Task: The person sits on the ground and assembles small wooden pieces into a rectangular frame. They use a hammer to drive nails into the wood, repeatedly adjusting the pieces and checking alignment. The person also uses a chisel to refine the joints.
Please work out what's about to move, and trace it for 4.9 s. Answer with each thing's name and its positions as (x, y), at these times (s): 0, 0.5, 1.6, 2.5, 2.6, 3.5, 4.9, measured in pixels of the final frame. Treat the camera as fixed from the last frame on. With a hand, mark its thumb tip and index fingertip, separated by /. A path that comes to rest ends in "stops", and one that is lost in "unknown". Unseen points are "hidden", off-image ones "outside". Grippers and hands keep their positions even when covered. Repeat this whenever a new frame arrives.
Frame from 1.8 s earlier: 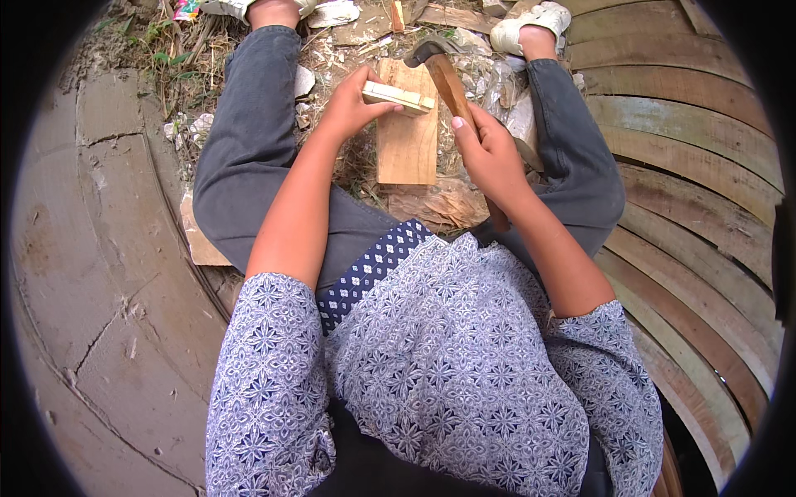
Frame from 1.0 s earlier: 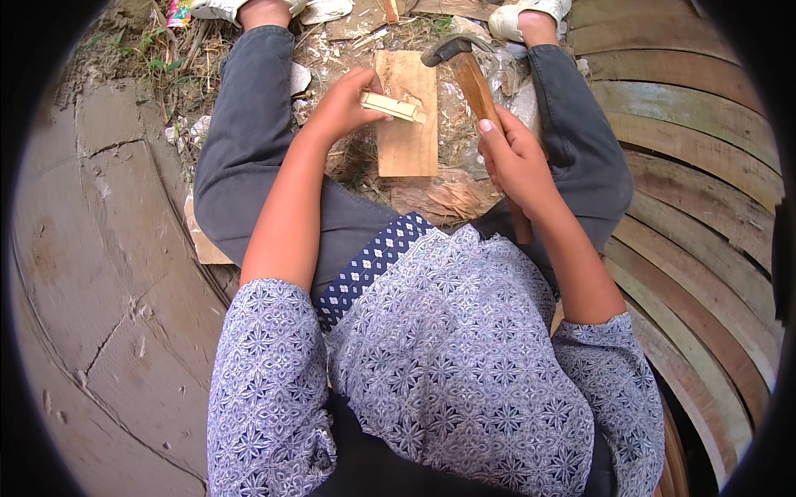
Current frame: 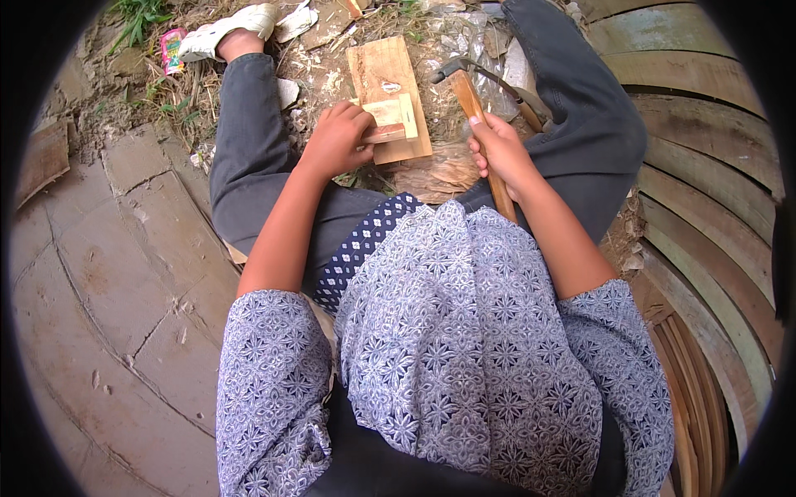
claw hammer with wooden handle: (473, 109) (471, 106) (443, 108) (454, 85) (436, 105) (438, 110) (425, 113)
small wooden frame assembly: (388, 119) (375, 91) (401, 99) (390, 94) (398, 95) (389, 98) (382, 101)
left hand: (365, 142)/(368, 127) (378, 102)/(365, 91) (398, 108)/(387, 90) (384, 104)/(373, 83) (395, 104)/(385, 83) (390, 109)/(374, 90) (375, 110)/(369, 90)
right hand: (470, 118)/(466, 129) (467, 117)/(462, 126) (451, 126)/(451, 103) (452, 121)/(446, 101) (439, 130)/(438, 111) (437, 127)/(438, 113) (423, 134)/(430, 122)

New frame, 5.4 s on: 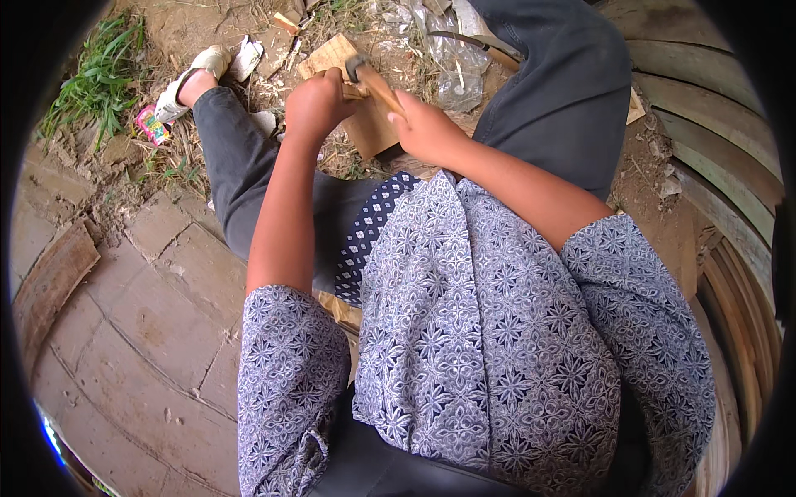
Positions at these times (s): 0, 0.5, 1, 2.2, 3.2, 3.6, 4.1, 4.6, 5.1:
claw hammer with wooden handle: (382, 93) (393, 69) (387, 94) (398, 71) (374, 69) (391, 34) (402, 21) (391, 33) (384, 37)
small wooden frame assembly: (351, 91) (350, 92) (348, 96) (329, 78) (336, 71) (330, 68) (335, 80) (366, 106) (366, 112)
left hand: (350, 103)/(334, 88) (351, 102)/(332, 89) (348, 108)/(330, 93) (363, 90)/(305, 80) (372, 83)/(308, 80) (352, 78)/(316, 73) (335, 103)/(356, 71) (325, 107)/(349, 76) (344, 118)/(348, 84)
right hand: (391, 108)/(396, 91) (394, 99)/(402, 89) (394, 112)/(397, 104) (396, 98)/(402, 92) (378, 82)/(378, 67) (372, 47)/(378, 47) (359, 36)/(374, 24) (353, 59)/(371, 45) (352, 60)/(356, 33)

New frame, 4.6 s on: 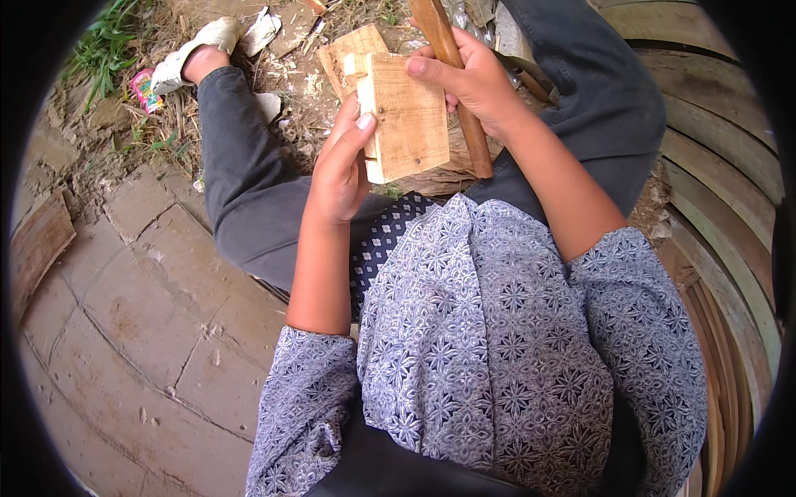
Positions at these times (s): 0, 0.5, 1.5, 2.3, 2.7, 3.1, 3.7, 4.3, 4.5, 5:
claw hammer with wooden handle: (444, 47) (433, 49) (442, 49) (437, 61) (424, 64) (400, 74) (402, 66) (416, 68) stops
small wooden frame assembly: (403, 116) (402, 123) (412, 117) (376, 103) (364, 104) (367, 149) (323, 96) (351, 141) (353, 137) (357, 136)
left hand: (367, 110)/(387, 79) (389, 128)/(389, 89) (413, 137)/(410, 92) (380, 107)/(320, 80) (339, 100)/(319, 74) (331, 142)/(318, 119) (305, 121)/(266, 115) (353, 176)/(259, 110) (354, 174)/(261, 110) (366, 174)/(278, 105)
right hand: (405, 67)/(415, 53) (401, 66)/(400, 36) (412, 53)/(409, 31) (399, 76)/(409, 59) (388, 93)/(400, 72) (386, 124)/(382, 83) (355, 118)/(374, 62) (405, 140)/(398, 68) (406, 137)/(398, 64) (414, 133)/(403, 68)

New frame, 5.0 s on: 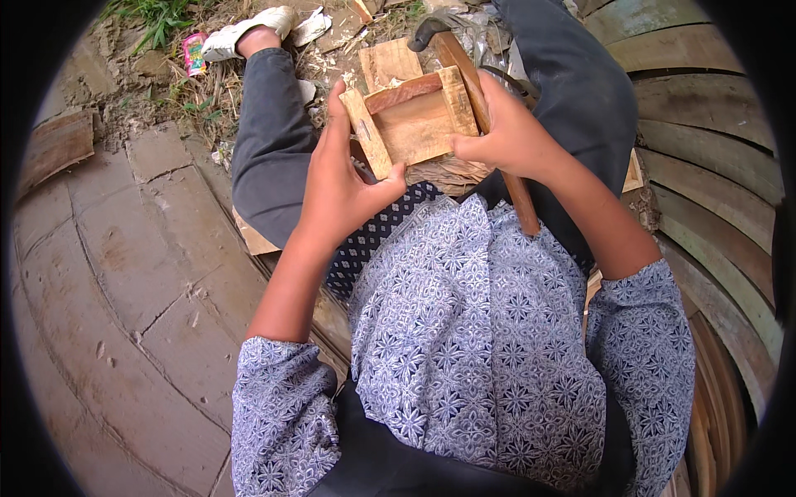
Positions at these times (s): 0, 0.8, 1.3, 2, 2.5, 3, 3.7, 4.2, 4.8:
small wooden frame assembly: (409, 122) (416, 99) (411, 106) (400, 111) (400, 111) (420, 108) (432, 114) (434, 115) (423, 117)
short wooden strip: (361, 10) (361, 10) (361, 10) (363, 15) (348, 27) (448, 99) (457, 108) (456, 109) (451, 109)
left hand: (402, 167)/(339, 81) (413, 122)/(376, 96) (406, 125)/(375, 115) (381, 42)/(371, 21) (348, 45)/(336, 39) (427, 125)/(411, 84) (411, 114)/(401, 94) (412, 116)/(401, 98) (387, 95)/(390, 92)
right hand: (452, 140)/(452, 83) (448, 91)/(462, 81) (459, 93)/(466, 81) (595, 199)/(596, 181) (656, 161)/(641, 148) (424, 110)/(436, 104) (440, 114)/(468, 109) (439, 117)/(465, 112) (433, 120)/(459, 115)

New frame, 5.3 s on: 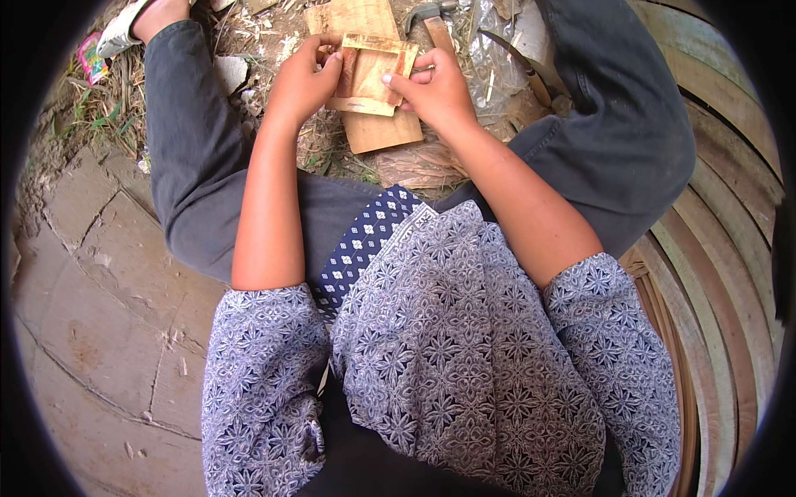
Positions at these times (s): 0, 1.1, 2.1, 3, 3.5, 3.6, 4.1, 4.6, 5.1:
small wooden frame assembly: (368, 76) (366, 76) (359, 81) (356, 83) (380, 96) (386, 95) (378, 105) stops
short wooden strip: (405, 65) (403, 55) (389, 54) (386, 52) (403, 33) (399, 31) (364, 31) stops
left hand: (340, 57)/(335, 42) (336, 60)/(319, 45) (346, 57)/(348, 38) (351, 62)/(343, 39) (358, 80)/(342, 48) (366, 93)/(343, 55) (349, 42)/(346, 26) (346, 32)/(346, 16) (350, 24)/(344, 1)
right hand: (384, 81)/(413, 70) (389, 62)/(413, 49) (378, 74)/(400, 58) (375, 72)/(395, 57) (390, 43)/(400, 28) (388, 41)/(397, 24) (433, 27)/(442, 20) (442, 82)/(458, 67) (517, 76)/(530, 78)

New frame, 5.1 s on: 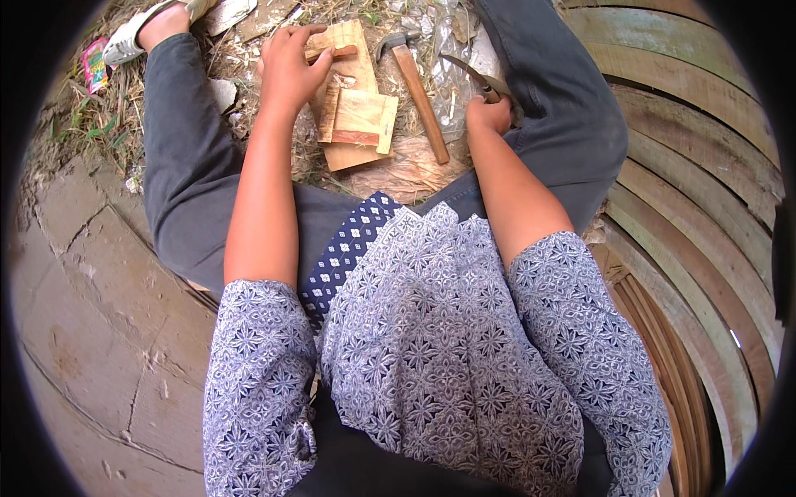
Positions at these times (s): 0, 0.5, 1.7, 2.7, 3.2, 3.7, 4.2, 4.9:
short wooden strip: (337, 52) (336, 50) (343, 36) stops
knife with dark blade and pale handle: (480, 82) (457, 75) (364, 58) (308, 64) (310, 62) (311, 62) (311, 65) (313, 70)
left hand: (328, 49)/(324, 28) (319, 50)/(331, 39) (346, 61)/(333, 30) (299, 79)/(293, 64) (304, 75)/(297, 67) (303, 74)/(297, 67) (306, 80)/(288, 79) (302, 80)/(286, 75)
right hand: (483, 94)/(496, 96) (457, 87)/(474, 88) (323, 60)/(336, 77) (410, 71)/(420, 87) (382, 50)/(378, 32) (385, 48)/(383, 41) (383, 48)/(383, 42) (414, 98)/(434, 79)

